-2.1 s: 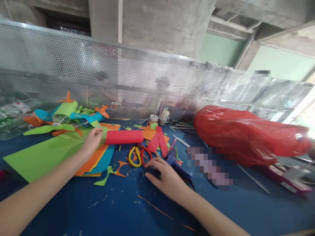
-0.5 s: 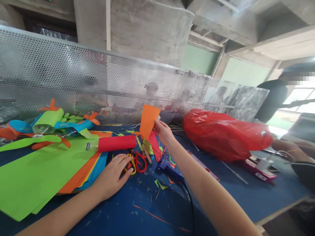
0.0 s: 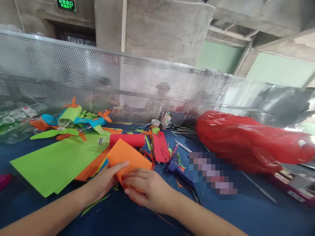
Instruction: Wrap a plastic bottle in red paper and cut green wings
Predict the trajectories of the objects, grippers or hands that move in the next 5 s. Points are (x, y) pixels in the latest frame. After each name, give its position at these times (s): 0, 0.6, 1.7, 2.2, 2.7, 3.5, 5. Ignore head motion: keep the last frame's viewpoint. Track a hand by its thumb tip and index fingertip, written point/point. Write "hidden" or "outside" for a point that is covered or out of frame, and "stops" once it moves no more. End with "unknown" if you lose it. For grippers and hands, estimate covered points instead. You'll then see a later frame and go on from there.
small orange paper sheet: (127, 161) (129, 168) (154, 141) stops
green paper strip: (156, 130) (156, 130) (156, 130) (156, 130) (158, 140) (169, 183) (127, 206)
left hand: (129, 161)/(130, 160) (122, 160)/(125, 155) (131, 185)/(137, 176) (130, 184)/(137, 177) (131, 183)/(136, 179) (119, 158)/(126, 160) (135, 205)/(138, 197)
right hand: (127, 188)/(122, 187) (149, 161)/(142, 152) unknown

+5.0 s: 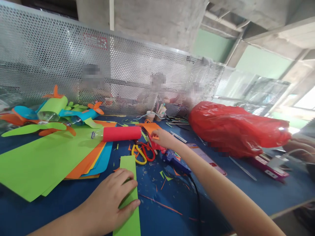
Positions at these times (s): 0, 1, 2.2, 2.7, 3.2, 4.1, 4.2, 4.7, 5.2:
green paper strip: (128, 200) (132, 207) (135, 210) (135, 210) (135, 210) (135, 209) (135, 208) stops
grey pen: (145, 136) (147, 140) (135, 165) (140, 164) (141, 165) (143, 161) (141, 163) (138, 164) (138, 165)
left hand: (137, 199)/(139, 190) (140, 209)/(143, 198) (129, 169)/(127, 158) (130, 173)/(132, 177) (132, 173)/(135, 175) (114, 203)/(136, 186) stops
right hand: (153, 139)/(152, 138) (150, 144)/(155, 148) (141, 160)/(145, 156) (125, 163)/(132, 165) (128, 163)/(136, 166) (133, 156)/(137, 158) (130, 159)/(136, 161) (129, 160)/(136, 162) (128, 163)/(135, 163)

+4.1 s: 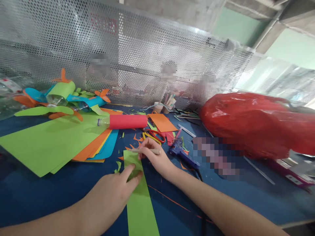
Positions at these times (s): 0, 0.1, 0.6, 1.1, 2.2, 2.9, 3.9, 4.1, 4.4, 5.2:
grey pen: (150, 151) (147, 153) (145, 154) (144, 155) (148, 151) (151, 151) (154, 144) (153, 144) (153, 148) (152, 150)
right hand: (139, 146)/(143, 147) (136, 148)/(142, 151) (135, 149)/(142, 151) (134, 152)/(141, 153) (141, 147)/(146, 149) (145, 147)/(150, 150) (150, 136)/(153, 143) (150, 135)/(149, 142) (143, 143)/(150, 149) (142, 146)/(150, 151)

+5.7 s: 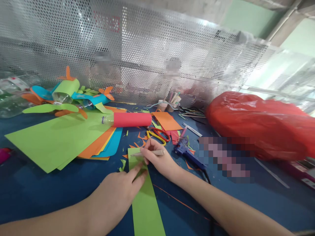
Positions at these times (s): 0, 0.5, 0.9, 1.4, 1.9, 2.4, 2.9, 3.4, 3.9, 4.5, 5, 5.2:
green paper strip: (144, 195) (144, 196) (144, 196) (151, 198) (143, 127) (140, 160) (145, 197) (147, 196) stops
grey pen: (150, 153) (149, 155) (150, 154) (162, 141) (171, 138) (180, 135) (148, 155) (149, 150) (148, 153) (149, 152) (150, 151) (151, 149)
left hand: (123, 185)/(147, 171) (124, 186)/(146, 171) (124, 186)/(146, 171) (136, 172)/(150, 161) (121, 130)/(119, 122) (137, 147)/(130, 154) (139, 168)/(139, 170) (144, 194)/(147, 175) stops
right hand: (139, 147)/(146, 151) (138, 151)/(144, 154) (139, 148)/(146, 153) (159, 128)/(156, 134) (172, 127)/(161, 126) (166, 126)/(169, 128) (136, 158)/(142, 147) (143, 145)/(149, 149) (139, 148)/(147, 152) (138, 148)/(146, 152) (140, 145)/(148, 149) (142, 144)/(149, 149)

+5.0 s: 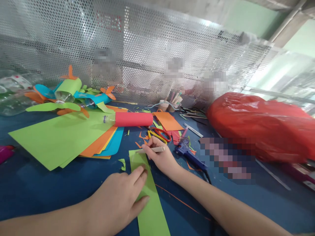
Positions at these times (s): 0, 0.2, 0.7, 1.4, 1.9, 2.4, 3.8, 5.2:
green paper strip: (149, 195) (149, 196) (149, 196) (149, 195) (144, 191) (144, 190) (144, 190) (140, 188)
grey pen: (152, 150) (153, 149) (157, 147) (161, 145) (163, 140) (156, 147) (152, 143) hidden
red and yellow scissors: (158, 134) (158, 134) (158, 134) (158, 134) (158, 134) (158, 134) (158, 134) (162, 140)
left hand: (144, 194)/(148, 173) (143, 194)/(148, 174) (144, 194)/(148, 175) (145, 193)/(148, 173) (140, 173)/(141, 165) (131, 149)/(135, 146) (138, 150)/(138, 148) (137, 158)/(133, 144)
right hand: (142, 144)/(150, 149) (143, 144)/(151, 148) (150, 143)/(157, 148) (155, 138)/(161, 145) (162, 130)/(158, 139) (155, 136)/(161, 146) (156, 129)/(154, 140) (156, 146)/(161, 148)

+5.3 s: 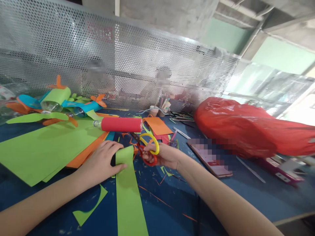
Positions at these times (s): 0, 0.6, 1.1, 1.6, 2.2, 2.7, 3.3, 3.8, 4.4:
green paper strip: (128, 193) (123, 157) (128, 153) (123, 152) (125, 152) (132, 156) (139, 156) (135, 156) (120, 144)
red and yellow scissors: (147, 144) (155, 140) (153, 147) (153, 144) (153, 144) (153, 144) (153, 144) (153, 144) (157, 140)
left hand: (125, 163)/(124, 150) (131, 131)/(125, 113) (139, 121)/(139, 124) (138, 119)/(135, 124) (138, 120)/(137, 126) (139, 121)/(139, 126) (140, 122)/(141, 126) (140, 121)/(139, 127) (130, 114)/(125, 108)
right hand: (142, 149)/(146, 153) (149, 131)/(142, 143) (146, 144)/(143, 151) (145, 145)/(143, 149) (148, 146)/(145, 148) (146, 142)/(148, 151) (146, 141)/(144, 152) (147, 141)/(147, 153) (150, 136)/(154, 148)

